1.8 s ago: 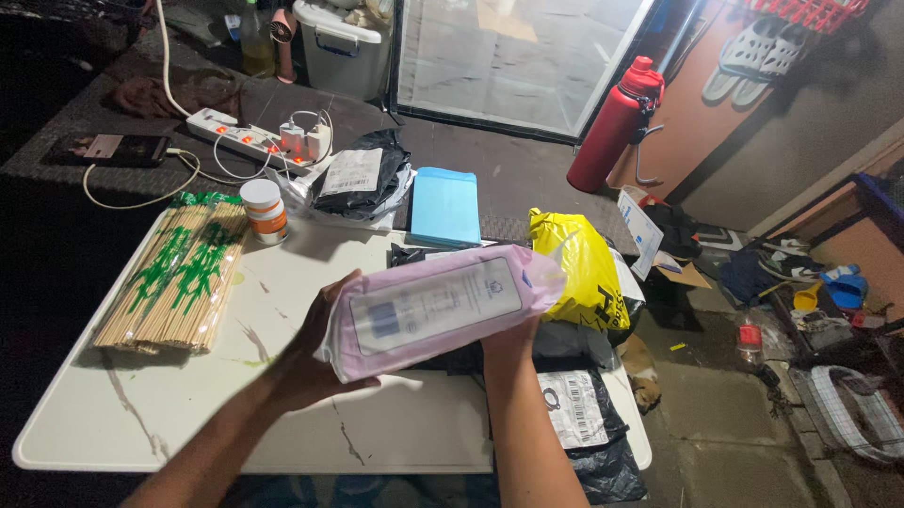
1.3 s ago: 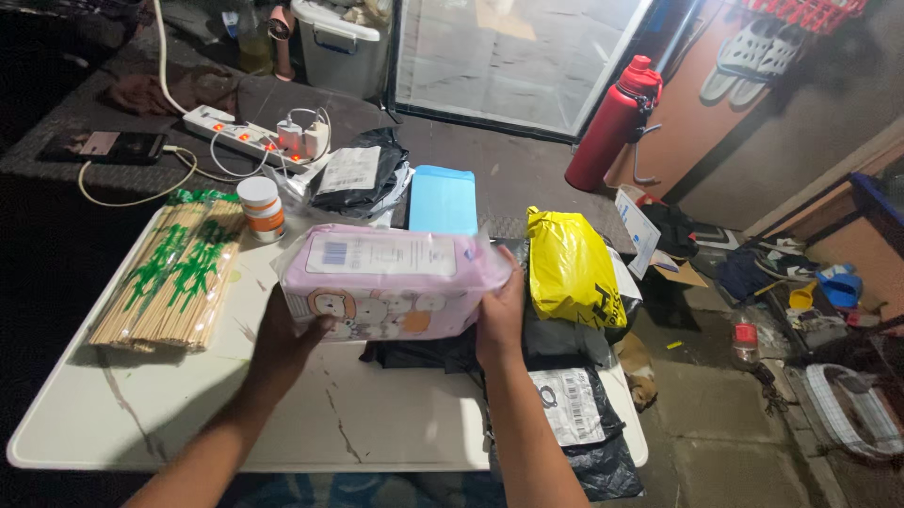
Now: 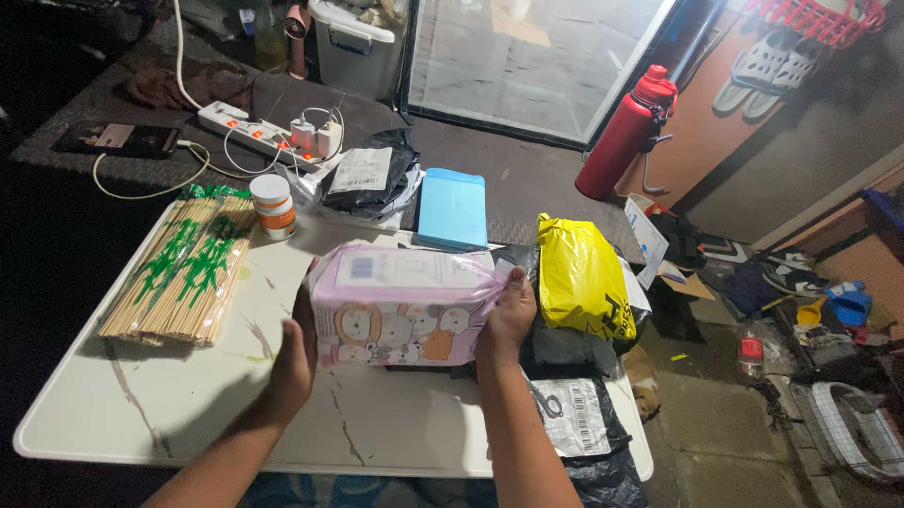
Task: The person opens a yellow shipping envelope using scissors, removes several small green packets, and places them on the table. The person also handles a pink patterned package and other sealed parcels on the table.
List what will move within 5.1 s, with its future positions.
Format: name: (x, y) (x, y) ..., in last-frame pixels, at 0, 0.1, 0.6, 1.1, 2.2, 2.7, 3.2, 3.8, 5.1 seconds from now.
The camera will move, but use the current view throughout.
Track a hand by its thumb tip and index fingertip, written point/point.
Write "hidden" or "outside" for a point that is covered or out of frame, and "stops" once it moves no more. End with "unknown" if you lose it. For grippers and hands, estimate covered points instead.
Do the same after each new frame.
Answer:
pink patterned package: (403, 306) (403, 306) (414, 316) (380, 346) (371, 339) (390, 322) (400, 320) (401, 319) (419, 328)
left hand: (290, 317)/(319, 271) (288, 298)/(322, 260) (340, 314)/(331, 282) (255, 281)/(318, 270) (285, 273)/(336, 289) (321, 292)/(327, 240) (306, 280)/(330, 242) (320, 286)/(364, 292) (347, 296)/(383, 301)
right hand: (524, 271)/(496, 273) (519, 272)/(489, 271) (508, 275)/(484, 271) (498, 279)/(469, 271) (443, 295)/(444, 304) (481, 290)/(459, 284) (478, 282)/(461, 275) (488, 275)/(480, 264) (352, 391)/(378, 314)

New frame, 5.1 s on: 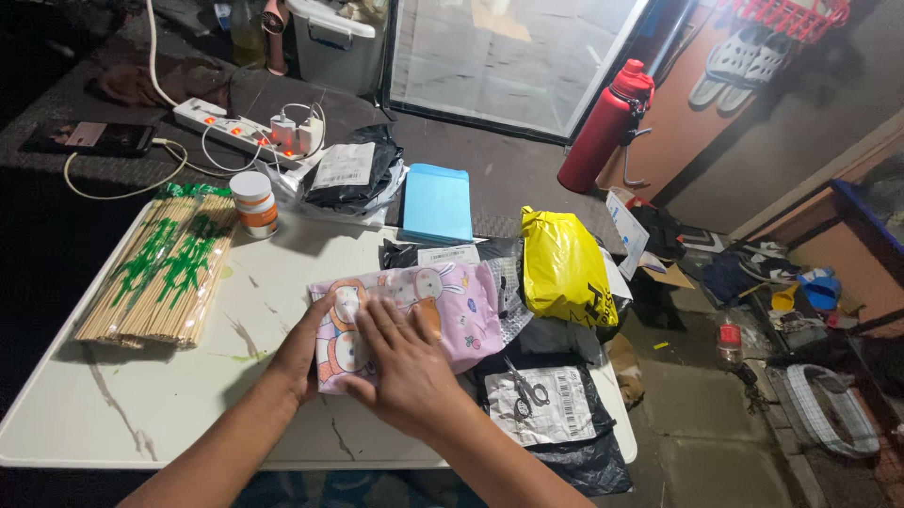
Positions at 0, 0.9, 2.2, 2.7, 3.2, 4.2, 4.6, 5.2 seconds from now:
pink patterned package: (404, 322) (400, 335) (376, 346) (381, 357) (381, 360) (443, 219) (514, 124) (515, 179)
left hand: (331, 293)/(368, 296) (333, 296)/(367, 301) (269, 296)/(328, 279) (292, 306)/(326, 292) (372, 369)/(367, 277) (395, 213)/(407, 214) (475, 108)/(497, 118) (481, 152)/(505, 165)
right hand: (338, 387)/(362, 309) (416, 338)/(445, 285) (474, 284)/(460, 288) (463, 281)/(463, 290) (421, 246)/(416, 234) (489, 213)/(471, 204) (552, 121)/(535, 118) (543, 174)/(525, 183)

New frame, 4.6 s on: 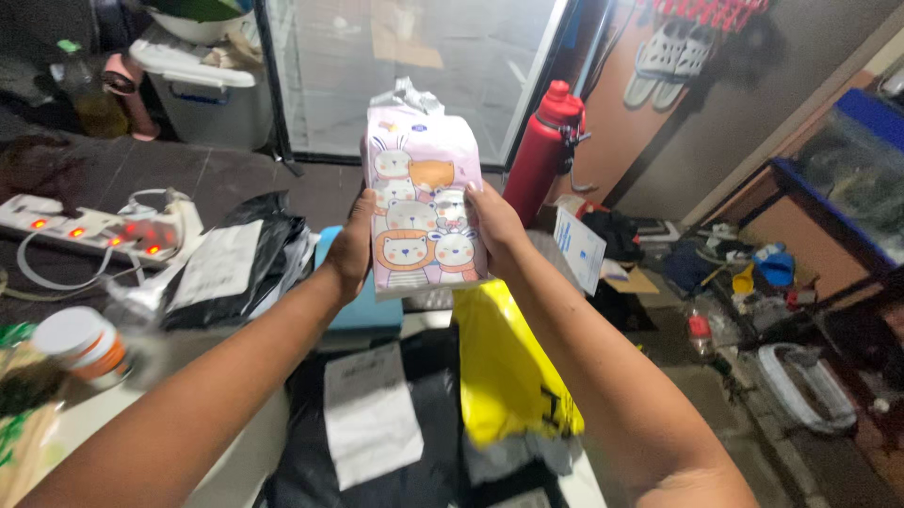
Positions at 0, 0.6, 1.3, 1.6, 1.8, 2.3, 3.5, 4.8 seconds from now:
pink patterned package: (424, 200) (445, 245) (439, 262) (441, 261) (440, 262) (440, 265) (438, 281) (438, 281)
small black parcel with white label: (517, 500) (517, 500) (517, 500) (517, 500) (517, 500) (517, 500) (517, 500) outside
left hand: (369, 194)/(403, 194) (398, 222)/(431, 228) (408, 244)/(423, 260) (409, 249)/(420, 262) (419, 269)/(425, 264) (418, 272)/(421, 267) outside/(324, 457) outside
right hand: (470, 189)/(450, 184) (477, 232)/(458, 242) (469, 263)/(457, 263) (475, 263)/(461, 243) (473, 266)/(454, 246) (477, 272)/(475, 253) outside outside

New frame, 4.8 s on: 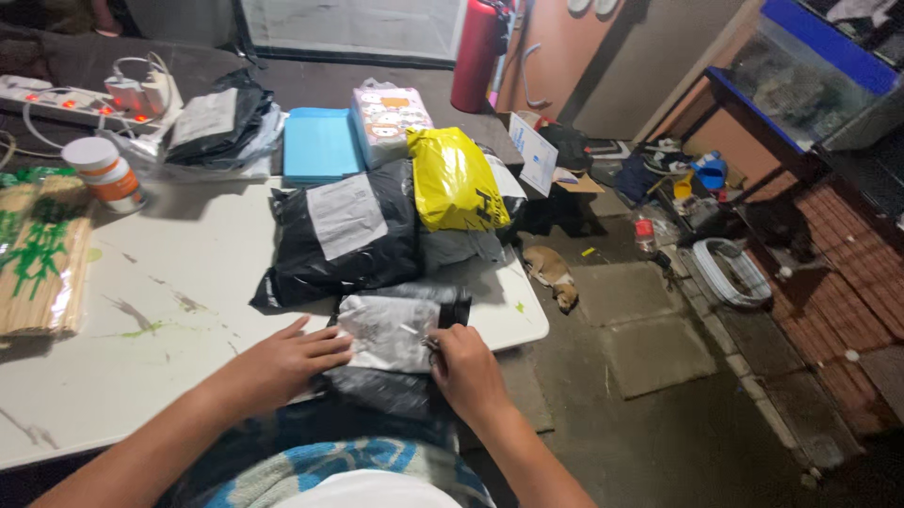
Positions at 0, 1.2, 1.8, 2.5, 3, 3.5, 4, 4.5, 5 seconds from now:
small black parcel with white label: (391, 346) (275, 363) (279, 358) (411, 350) (470, 320) (472, 310) (476, 321) stops
small metal scissors: (428, 340) (344, 350) (326, 353) (444, 320) (478, 281) (507, 248) (534, 218) (504, 187) (509, 181)
left hand: (305, 384)/(353, 354) (237, 412)/(236, 347) (239, 410)/(239, 345) (427, 390)/(423, 347) (417, 345)/(422, 320) (426, 267)/(443, 206) (448, 228)/(473, 197) (443, 181)/(421, 169) (444, 169)/(426, 155)
right hand: (437, 359)/(432, 333) (343, 361)/(344, 342) (338, 370)/(328, 347) (444, 333)/(446, 311) (479, 324)/(469, 286) (483, 295)/(474, 281) (521, 220)/(515, 225) (477, 184)/(467, 191) (478, 178)/(466, 176)

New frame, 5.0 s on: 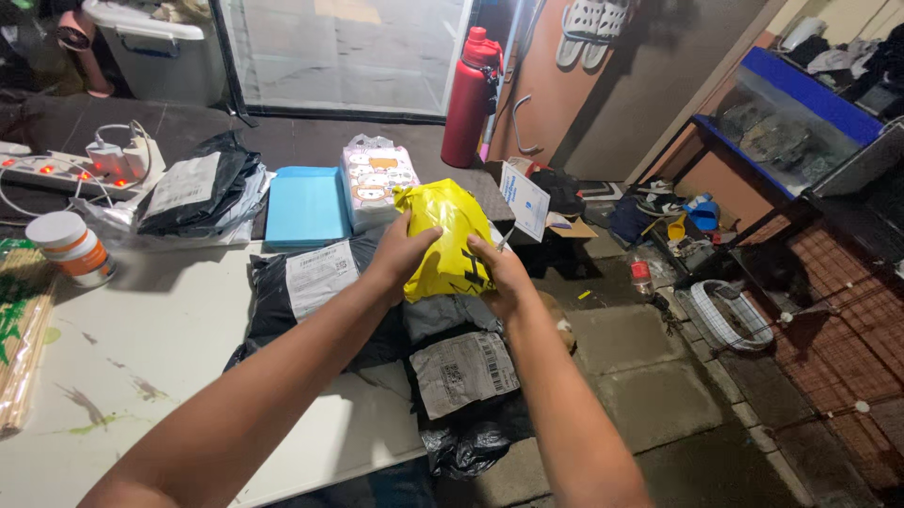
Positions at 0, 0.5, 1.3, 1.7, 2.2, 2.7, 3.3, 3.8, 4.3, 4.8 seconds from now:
yellow shipping envelope: (446, 240) (298, 357) (214, 411) (198, 416) (199, 407) (193, 401) stops
small metal scissors: (504, 241) (433, 293) (303, 386) (326, 379) (312, 419) (322, 451) (298, 485) (297, 477) (296, 471) (293, 470)
left hand: (437, 230)/(419, 213) (288, 334)/(317, 335) (201, 393)/(129, 374) (228, 490)/(214, 388) (212, 465)/(178, 381) (254, 475)/(235, 383) (257, 465)/(247, 421) (261, 463)/(266, 426) (270, 445)/(265, 441) (267, 448)/(263, 445)
right hand: (472, 239)/(460, 235) (335, 384)/(336, 341) (278, 404)/(263, 396) (327, 400)/(318, 393) (309, 421)/(297, 421) (316, 459)/(315, 465) (297, 489)/(293, 499) (298, 481)/(290, 501) (299, 473)/(287, 493) (291, 473)/(287, 492)

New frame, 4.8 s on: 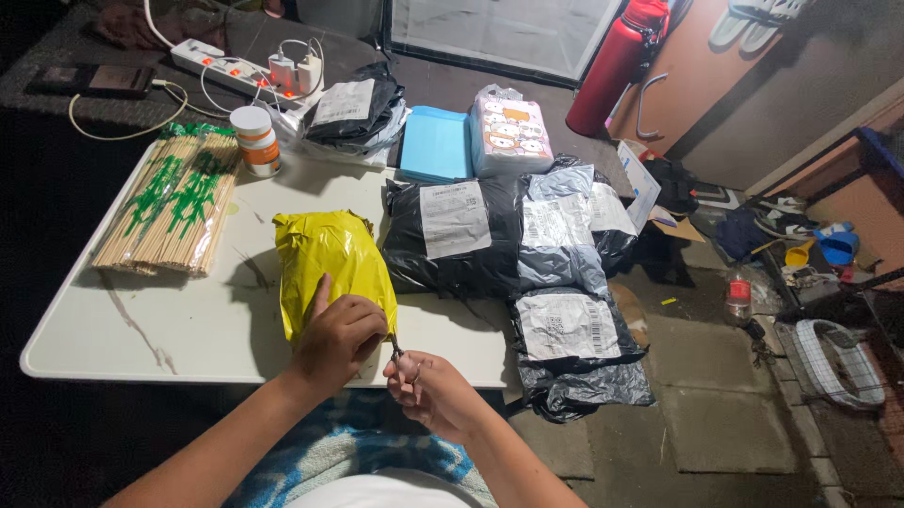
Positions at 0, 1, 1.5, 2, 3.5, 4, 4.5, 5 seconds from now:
left hand: (381, 335)/(380, 332) (371, 338)/(370, 335) (366, 346)/(362, 336) (368, 347)/(365, 339) (388, 346)/(380, 326) (387, 336)/(382, 320) (377, 317)/(372, 311) (377, 325)/(373, 318)

